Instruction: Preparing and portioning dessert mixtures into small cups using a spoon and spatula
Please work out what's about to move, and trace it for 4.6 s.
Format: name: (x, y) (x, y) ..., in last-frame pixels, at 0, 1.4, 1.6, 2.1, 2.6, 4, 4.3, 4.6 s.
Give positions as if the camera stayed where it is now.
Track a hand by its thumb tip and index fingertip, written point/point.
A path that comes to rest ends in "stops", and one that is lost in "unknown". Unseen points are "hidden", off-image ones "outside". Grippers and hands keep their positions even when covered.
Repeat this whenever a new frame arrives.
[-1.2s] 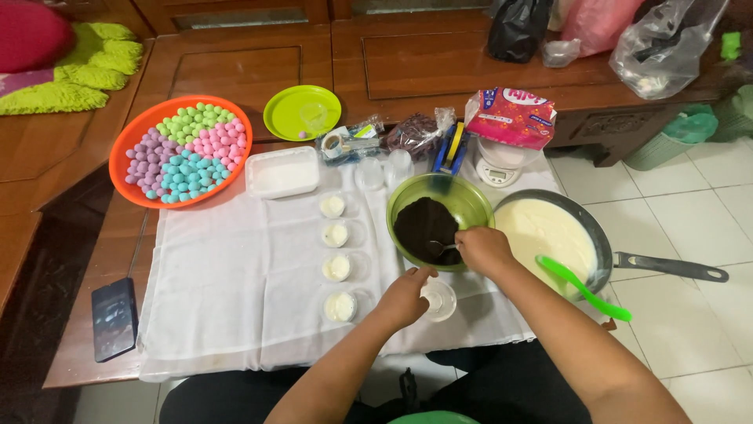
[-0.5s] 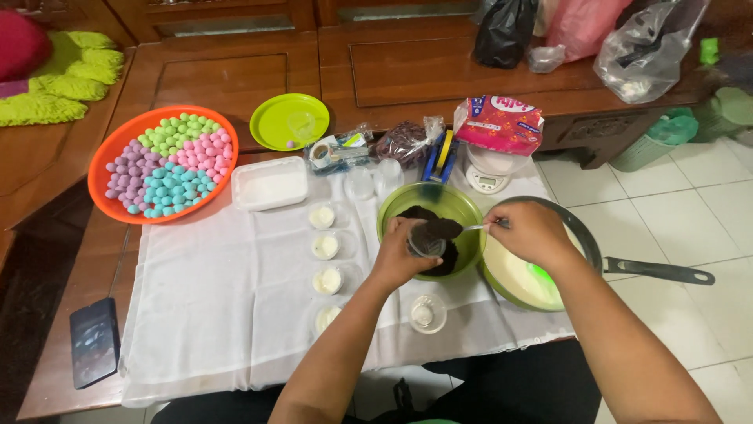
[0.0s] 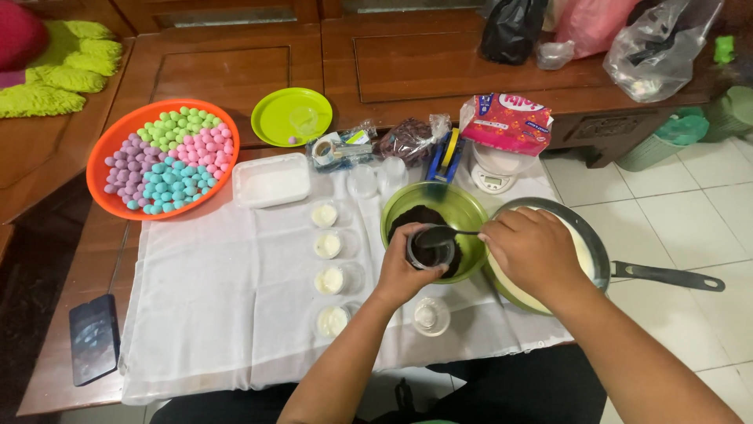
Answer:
small clear plastic cup: (429, 249) (398, 244) (414, 253) (430, 258) (435, 264) (538, 266) stops
metal spoon: hidden (476, 241) (474, 256) (527, 251) stops
green plastic ladle: (626, 345) (626, 345) (626, 345) (603, 294) (636, 296) (710, 286) stops
left hand: (447, 269)/(426, 226) (424, 263)/(375, 217) (429, 272)/(397, 224) (450, 285)/(424, 231) (456, 294)/(430, 237) (549, 290)/(534, 244) (543, 288)/(526, 236) (548, 286)/(529, 233)
right hand: (484, 232)/(487, 235) (509, 241)/(507, 243) (481, 247)/(478, 250) (579, 312)/(589, 301) (618, 297)/(609, 303) (630, 309)/(624, 296) (619, 311)/(614, 301) (615, 313)/(613, 304)

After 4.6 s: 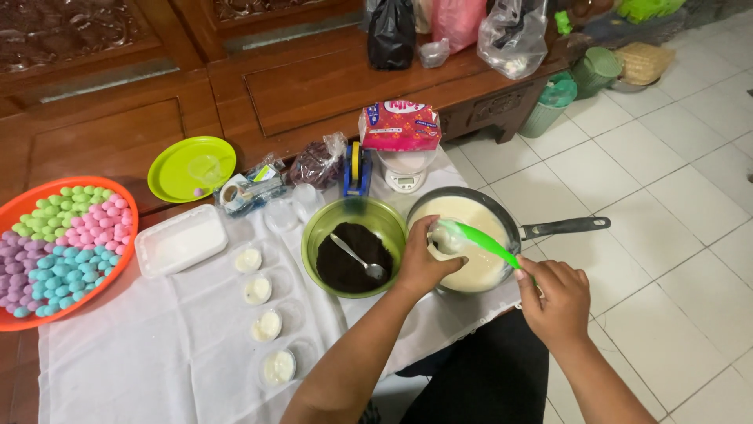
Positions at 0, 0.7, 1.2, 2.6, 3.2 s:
green plastic ladle: (487, 243) (507, 255) (528, 236) (490, 246) (498, 249)
right hand: (517, 265)/(513, 257) (527, 278)/(522, 274) (555, 268)/(544, 259) (523, 278)/(527, 274) (526, 282)/(531, 275)

